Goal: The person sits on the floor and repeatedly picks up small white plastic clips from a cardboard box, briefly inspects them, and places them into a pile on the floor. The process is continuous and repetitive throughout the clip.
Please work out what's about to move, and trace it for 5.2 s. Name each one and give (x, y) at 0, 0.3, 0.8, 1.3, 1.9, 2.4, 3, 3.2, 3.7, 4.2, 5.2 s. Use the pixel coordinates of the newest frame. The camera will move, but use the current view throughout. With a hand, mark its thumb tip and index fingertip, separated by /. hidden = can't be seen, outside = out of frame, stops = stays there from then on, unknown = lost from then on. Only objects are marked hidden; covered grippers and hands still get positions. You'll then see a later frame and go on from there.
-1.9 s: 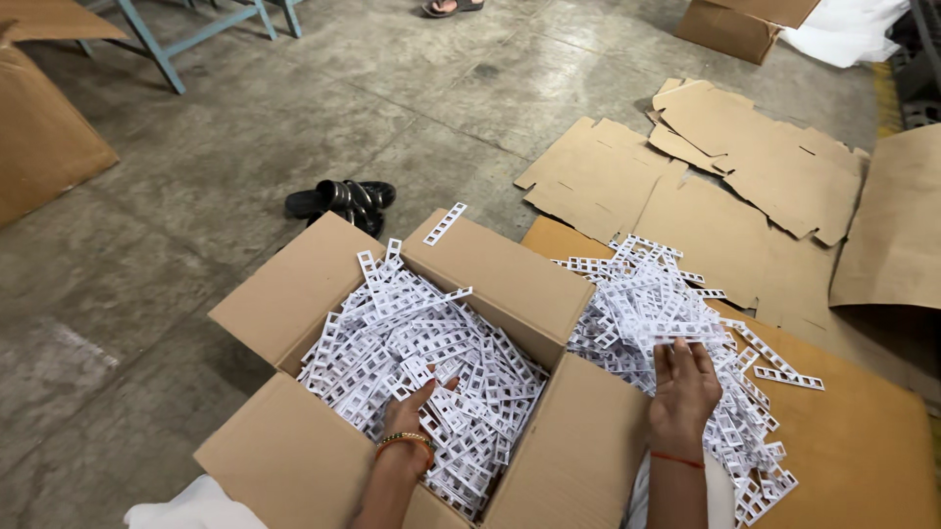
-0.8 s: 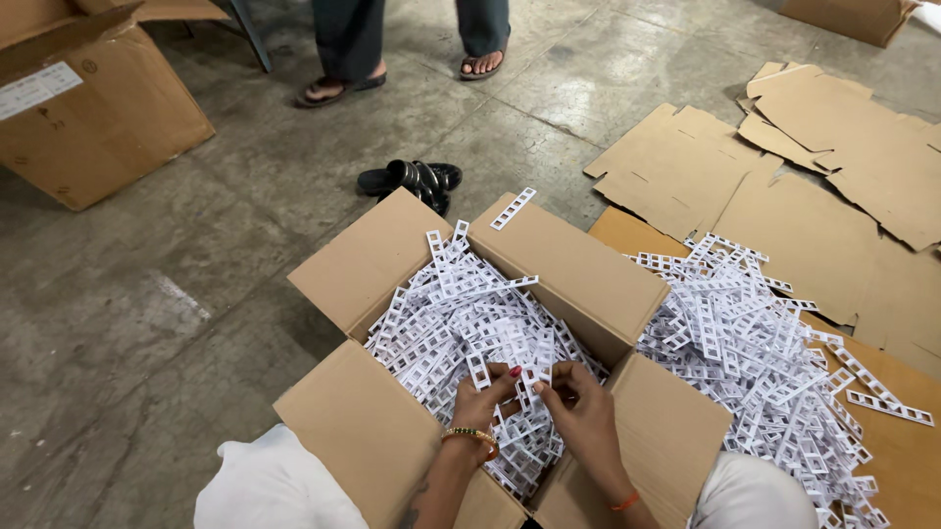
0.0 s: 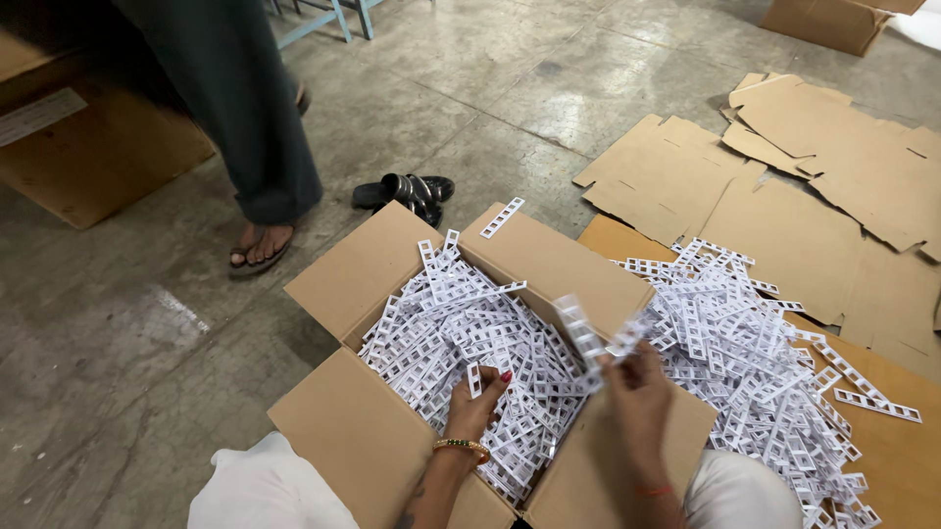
handful of white plastic clips: (476, 378) (470, 378) (477, 373) (507, 370) hidden hidden hidden hidden hidden hidden hidden
small bunch of white plastic clips: (595, 338) (700, 328) hidden hidden hidden hidden hidden hidden hidden hidden hidden
handful of white plastic clips: hidden hidden hidden hidden hidden hidden (426, 297) (435, 290) (481, 362) (475, 363) (478, 372)
left hand: (507, 377)/(499, 384) (502, 375)/(495, 380) (482, 371)/(488, 371) (475, 361)/(493, 355) (449, 348)/(383, 307) (443, 387)/(401, 327) (429, 327)/(401, 303) (451, 315)/(421, 292) (488, 380)/(467, 373) (494, 385)/(480, 361) (489, 381)/(451, 377)
right hand: (605, 362)/(620, 342) (712, 337)/(735, 335) (503, 390)/(510, 369) (517, 391)/(522, 367) (651, 349)/(685, 321) (643, 347)/(662, 324) (586, 380)/(582, 360) (550, 388)/(551, 366) (498, 399)/(506, 376) (520, 391)/(511, 378) (554, 373)/(558, 352)

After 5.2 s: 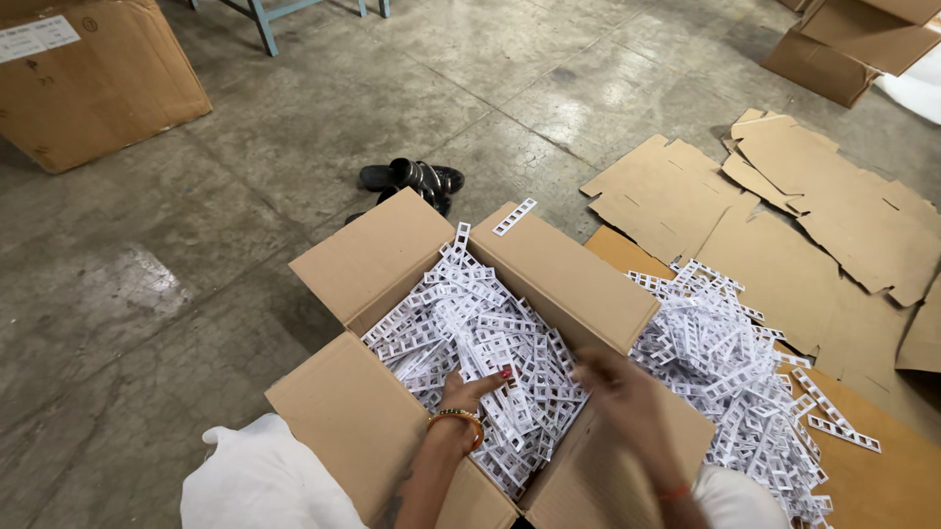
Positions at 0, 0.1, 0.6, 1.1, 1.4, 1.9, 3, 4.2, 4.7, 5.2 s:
handful of white plastic clips: (490, 367) (491, 364) (494, 355) (492, 359) (494, 355) (483, 350) (471, 348) (470, 344) (485, 364) (488, 351)
small bunch of white plastic clips: hidden hidden (529, 379) (537, 374) (548, 362) (701, 329) hidden hidden hidden hidden
small bunch of white plastic clips: hidden hidden hidden hidden hidden hidden (518, 390) (699, 307) hidden hidden
left hand: (502, 377)/(460, 369) (506, 381)/(487, 369) (514, 376)/(494, 365) (517, 383)/(466, 374) (518, 383)/(498, 366) (504, 370)/(504, 362) (488, 355)/(489, 361) (471, 347)/(486, 351) (488, 353)/(498, 349) (498, 359)/(504, 355)
right hand: (578, 376)/(580, 355) (520, 401)/(531, 368) (522, 399)/(526, 379) (526, 397)/(530, 383) (536, 388)/(534, 375) (699, 353)/(711, 336) (520, 395)/(530, 390) (708, 331)/(698, 326) (714, 341)/(749, 321) (502, 393)/(514, 368)

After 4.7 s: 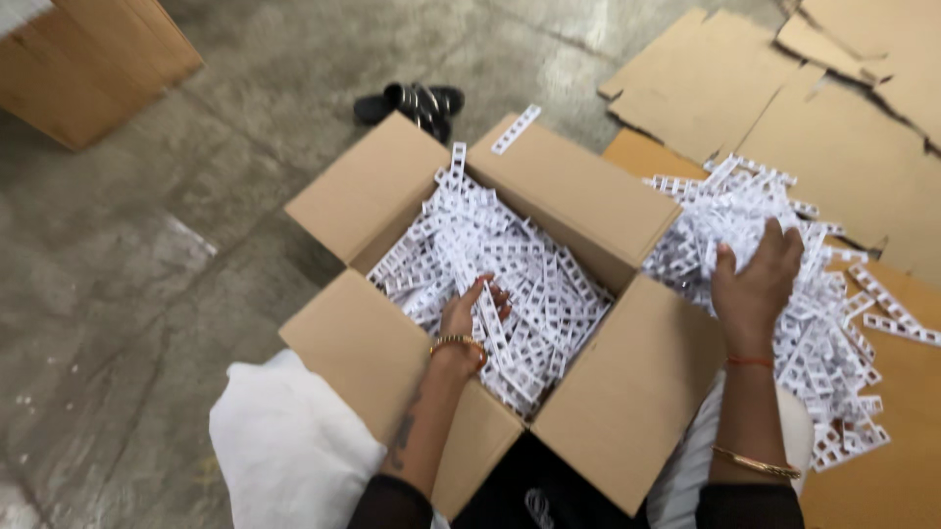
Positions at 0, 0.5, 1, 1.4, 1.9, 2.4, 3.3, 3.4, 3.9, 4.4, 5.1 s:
handful of white plastic clips: (478, 294) (475, 281) (485, 276) (470, 282) (482, 300) (493, 290) (501, 302) (501, 305) (505, 287) hidden hidden
small bunch of white plastic clips: hidden hidden (511, 298) (520, 289) (684, 270) hidden hidden hidden hidden hidden hidden
small bunch of white plastic clips: hidden hidden hidden hidden hidden (519, 308) (633, 243) (689, 227) hidden hidden hidden
left hand: (480, 283)/(491, 278) (489, 288)/(497, 283) (499, 295)/(500, 301) (495, 295)/(496, 290) (472, 284)/(491, 280) (503, 303)/(504, 301) (502, 297)/(508, 293) (501, 295)/(506, 293) (502, 301)/(505, 290) (496, 250)/(440, 187) (470, 256)/(445, 242)
right hand: (725, 248)/(766, 221) (486, 321)/(500, 295) (505, 313)/(510, 307) (523, 295)/(521, 291) (697, 245)/(696, 241) (505, 321)/(520, 297) (645, 262)/(645, 252) (698, 245)/(692, 239) (512, 310)/(518, 283) (535, 295)/(533, 284) (539, 294)/(535, 284)

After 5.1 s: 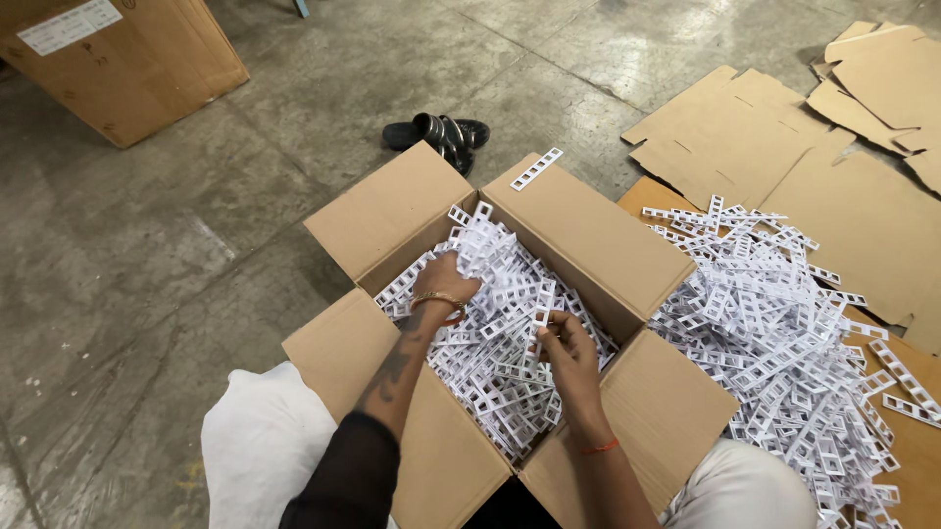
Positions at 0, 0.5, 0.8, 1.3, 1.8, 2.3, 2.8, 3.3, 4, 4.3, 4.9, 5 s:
small bunch of white plastic clips: (543, 312) (544, 295) (538, 295) (542, 291) (549, 311) (692, 323) hidden hidden hidden hidden hidden hidden
handful of white plastic clips: (473, 257) (511, 306) (496, 294) (493, 295) (510, 302) (505, 303) (515, 307) (507, 308) (488, 304) (483, 304) (502, 329) (492, 321)
small bunch of white plastic clips: hidden hidden hidden hidden hidden hidden hidden (542, 303) (636, 310) (779, 285) hidden hidden
left hand: (479, 282)/(456, 266) (529, 336)/(515, 311) (508, 318)/(502, 308) (509, 320)/(497, 307) (532, 345)/(522, 323) (527, 338)/(481, 321) (529, 353)/(523, 332) (522, 345)/(522, 337) (507, 334)/(508, 331) (505, 327)/(503, 322) (523, 352)/(516, 333) (514, 336)/(518, 327)
right hand: (542, 328)/(539, 318) (536, 321)/(539, 318) (533, 323)/(536, 312) (527, 326)/(539, 308) (535, 327)/(540, 316) (704, 316)/(710, 303) (536, 336)/(541, 329) (535, 331)/(534, 323) (632, 315)/(639, 302) (740, 296)/(773, 283) (522, 333)/(530, 329) (536, 329)/(544, 326)

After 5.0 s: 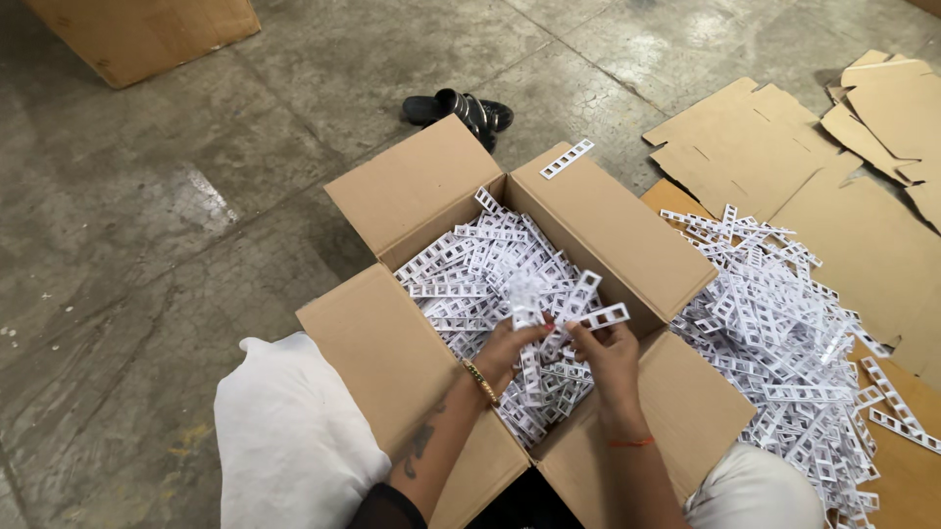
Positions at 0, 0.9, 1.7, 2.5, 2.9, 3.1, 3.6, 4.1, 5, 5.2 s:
handful of white plastic clips: (525, 312) (517, 299) (517, 308) (515, 309) (519, 309) (523, 313) (547, 313) (552, 320) (534, 334) (535, 333)
small bunch of white plastic clips: (591, 309) (852, 325) hidden hidden hidden hidden hidden hidden hidden hidden
small bunch of white plastic clips: hidden hidden (575, 313) (749, 309) hidden hidden hidden hidden hidden hidden
small bunch of white plastic clips: hidden hidden hidden hidden hidden (552, 338) (601, 306) (596, 337) (839, 340) (862, 356)
left hand: (548, 329)/(550, 320) (536, 309)/(538, 300) (536, 321)/(539, 308) (539, 333)/(538, 315) (541, 330)/(538, 320) (540, 322)/(540, 312) (555, 336)/(564, 336) (564, 351)/(570, 353) (536, 319)/(550, 325) (536, 319)/(551, 324)
right hand: (572, 324)/(578, 321) (819, 346)/(882, 342) (561, 333)/(558, 328) (750, 326)/(752, 314) (675, 325)/(676, 318) (542, 357)/(563, 325) (598, 323)/(596, 324) (583, 334)/(591, 325) (823, 348)/(827, 355) (846, 359)/(855, 362)

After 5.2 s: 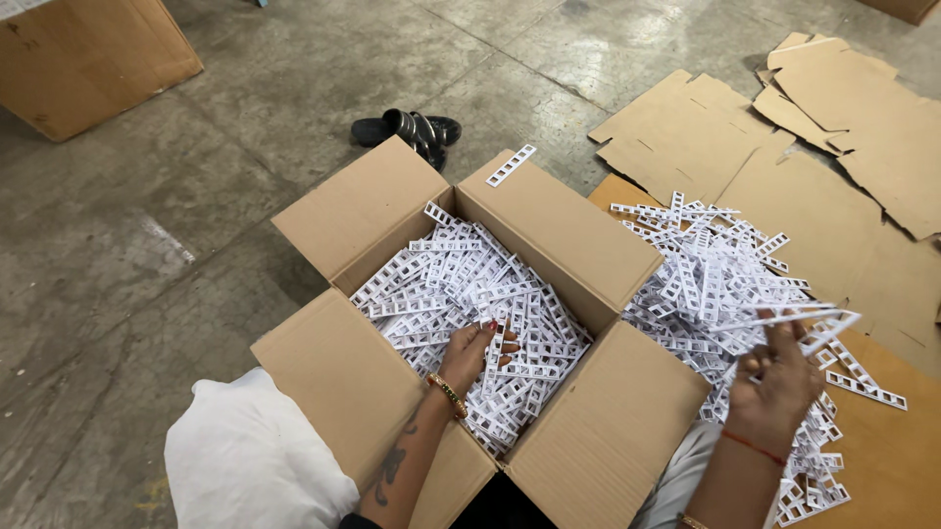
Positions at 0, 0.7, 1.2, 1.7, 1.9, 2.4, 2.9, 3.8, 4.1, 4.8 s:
small bunch of white plastic clips: hidden (537, 341) (813, 354) hidden hidden hidden hidden hidden hidden hidden
white plastic clip strip: hidden hidden hidden hidden hidden (542, 334) (738, 320) hidden hidden hidden
handful of white plastic clips: hidden hidden hidden hidden hidden hidden hidden (476, 275) (511, 275) (495, 309)
left hand: (492, 324)/(509, 327) (509, 339)/(521, 339) (490, 321)/(502, 319) (467, 332)/(463, 314) (466, 313)/(464, 311) (519, 348)/(520, 356) (511, 324)/(490, 284) (476, 308)/(451, 277) (499, 319)/(478, 304) (509, 341)/(492, 329)
right hand: (784, 325)/(792, 327) (514, 341)/(522, 329) (780, 321)/(795, 316) (732, 325)/(807, 310) (622, 310)/(638, 291) (536, 326)/(543, 315) (758, 319)/(746, 317) (606, 318)/(597, 308) (524, 326)/(533, 306) (519, 334)/(517, 343)

